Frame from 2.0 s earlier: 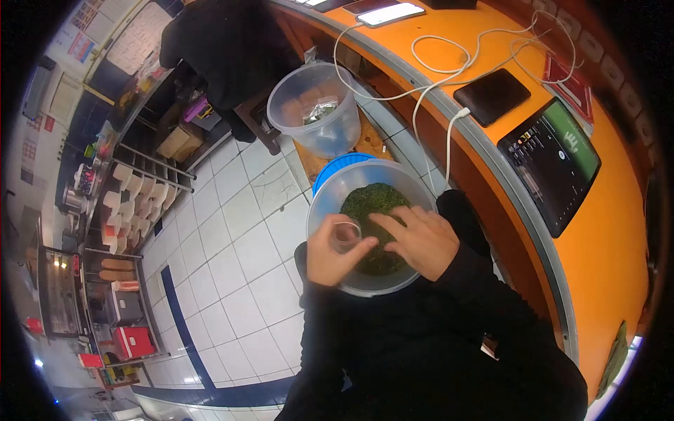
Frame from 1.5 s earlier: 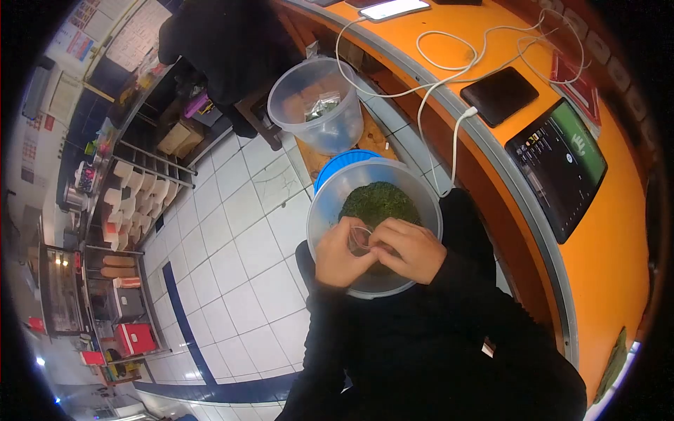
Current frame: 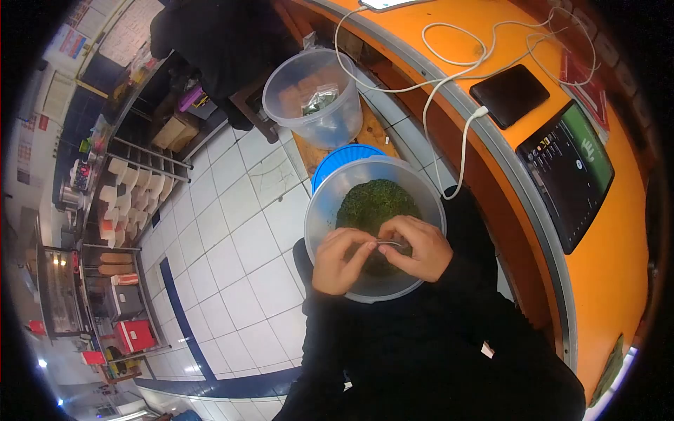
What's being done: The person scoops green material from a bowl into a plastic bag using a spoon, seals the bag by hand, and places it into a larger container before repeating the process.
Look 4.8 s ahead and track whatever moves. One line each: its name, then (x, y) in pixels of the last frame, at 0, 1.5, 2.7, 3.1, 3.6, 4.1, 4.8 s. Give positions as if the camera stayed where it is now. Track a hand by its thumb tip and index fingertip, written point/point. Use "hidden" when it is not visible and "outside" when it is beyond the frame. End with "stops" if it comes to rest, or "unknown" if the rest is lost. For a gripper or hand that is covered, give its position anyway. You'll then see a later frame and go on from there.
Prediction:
small clear zip bag: (380, 250) (375, 247) (215, 42) (324, 99) stops
left hand: (371, 242)/(370, 238) (357, 235)/(354, 234) (211, 56)/(208, 54) (284, 124)/(276, 119) (338, 184)/(328, 187) (330, 183)/(323, 188) (327, 185)/(325, 187)
right hand: (384, 245)/(387, 234) (389, 241)/(394, 237) (391, 248)/(398, 245) (389, 247)/(397, 243) stops

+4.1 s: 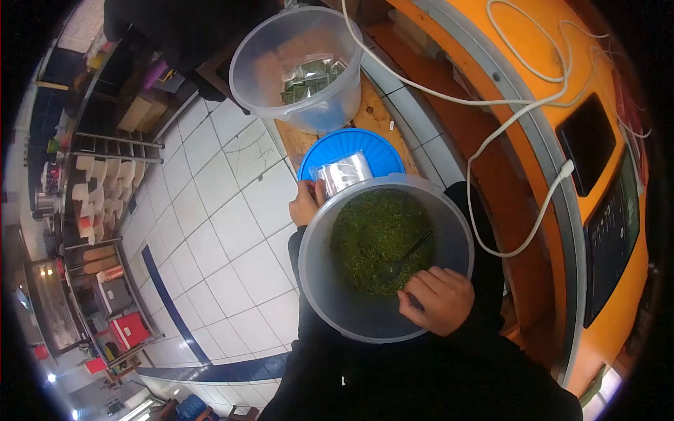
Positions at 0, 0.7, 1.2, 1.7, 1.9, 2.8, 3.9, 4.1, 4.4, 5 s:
stack of empty clear plastic bags: (343, 175) (342, 172) (341, 172) (339, 172) (338, 170) (334, 159) (339, 157) stops
left hand: (321, 179)/(312, 185) (318, 183)/(315, 185) (322, 185)/(319, 181) (317, 187)/(314, 175) (318, 184)/(312, 175) (322, 180)/(313, 173) (334, 179)/(318, 176) stops

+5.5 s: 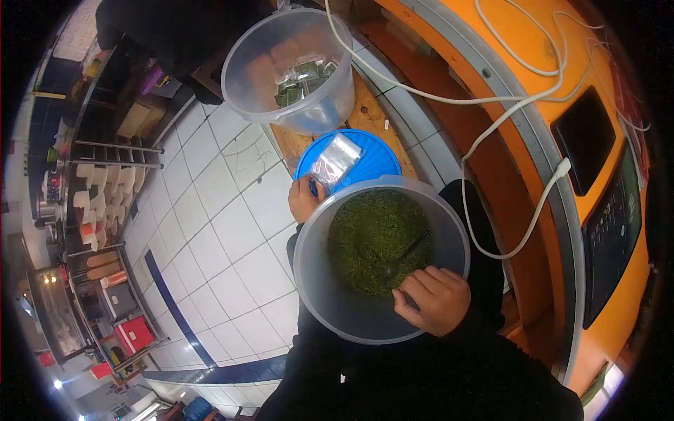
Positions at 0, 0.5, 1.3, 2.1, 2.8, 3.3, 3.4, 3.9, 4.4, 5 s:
small clear zip bag: (332, 163) (330, 165) (325, 169) (289, 269) (370, 274) (372, 278) (374, 277) (374, 281) (387, 284) (382, 293)
left hand: (320, 180)/(309, 175) (315, 181)/(307, 177) (308, 183)/(304, 186) (271, 267)/(274, 258) (387, 290)/(382, 281) (390, 299)/(388, 289) (393, 301)/(390, 290) (393, 302)/(391, 292) (383, 303)/(375, 306) (387, 310)/(384, 308)
right hand: (398, 289)/(409, 286) (399, 289)/(411, 286) (399, 288)/(410, 286) (402, 292)/(413, 291) (394, 305)/(407, 288) (401, 300)/(409, 292) (401, 299)/(408, 291) (406, 297)/(413, 293) (405, 296)/(418, 294) (404, 303)/(413, 293)

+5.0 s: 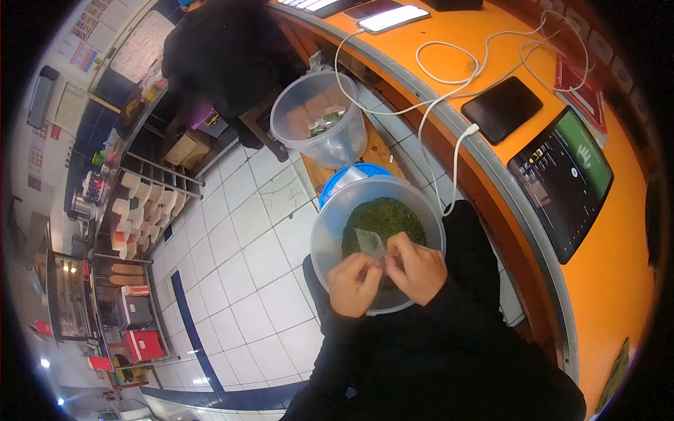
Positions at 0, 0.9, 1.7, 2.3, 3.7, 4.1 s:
small clear zip bag: (371, 246) (376, 276) (375, 341) (376, 304) (336, 246) (331, 249)
black plastic spoon: (410, 242) (410, 242) (410, 242) (410, 242) (389, 238) hidden
left hand: (375, 261)/(374, 262) (376, 266)/(366, 267) (386, 314)/(379, 312) (385, 311)/(389, 279) (354, 242)/(344, 234) (347, 244)/(338, 235)
right hand: (389, 258)/(393, 246) (390, 279)/(392, 270) (399, 328)/(398, 325) (385, 342)/(367, 313) (391, 236)/(400, 234) (409, 238)/(411, 233)

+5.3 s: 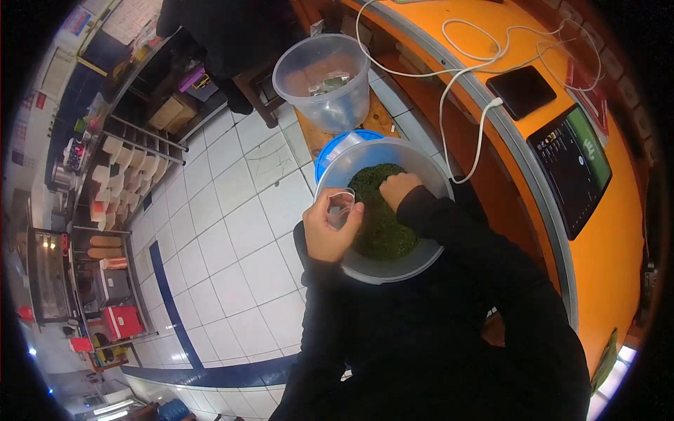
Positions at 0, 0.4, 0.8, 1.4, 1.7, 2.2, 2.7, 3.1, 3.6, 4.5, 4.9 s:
black plastic spoon: hidden hidden hidden (379, 197) hidden hidden hidden hidden (382, 211) (396, 208) (397, 207)
right hand: (390, 189)/(391, 190) (396, 197)/(397, 199) (398, 219)/(398, 219) (392, 197)/(392, 196) (393, 214)/(393, 212) (405, 217)/(406, 217) (394, 220)/(394, 219) (404, 212)/(404, 211) (394, 201)/(395, 201) (403, 195)/(399, 195) (405, 198)/(402, 196)

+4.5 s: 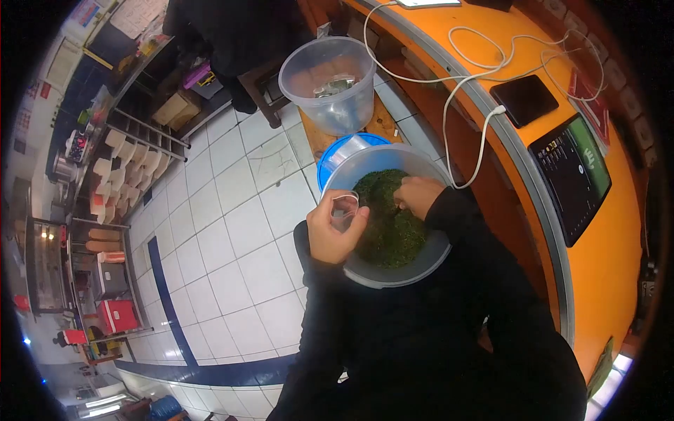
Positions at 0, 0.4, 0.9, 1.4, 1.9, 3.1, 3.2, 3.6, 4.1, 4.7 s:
small clear zip bag: (343, 210) (341, 214) (337, 217) (336, 230) (360, 222) (385, 232) (385, 232) (388, 238) (389, 236) (394, 239)
black plastic spoon: (397, 212) (398, 210) (397, 208) (402, 184) (383, 207) hidden hidden hidden hidden hidden
left hand: (365, 205)/(353, 198) (363, 208)/(352, 199) (357, 211)/(347, 203) (355, 234)/(337, 223) (376, 225)/(359, 210) (376, 226)/(377, 215) (376, 225)/(376, 216) (374, 223)/(371, 219) (377, 225)/(373, 221) (390, 231)/(387, 225)
right hand: (404, 199)/(401, 199) (407, 202)/(404, 199) (407, 201)/(404, 198) (429, 169)/(423, 165) (406, 213)/(397, 198) (407, 234)/(407, 226) (407, 236)/(407, 228) (407, 237)/(405, 228) (412, 216)/(400, 198) (399, 232)/(403, 224)

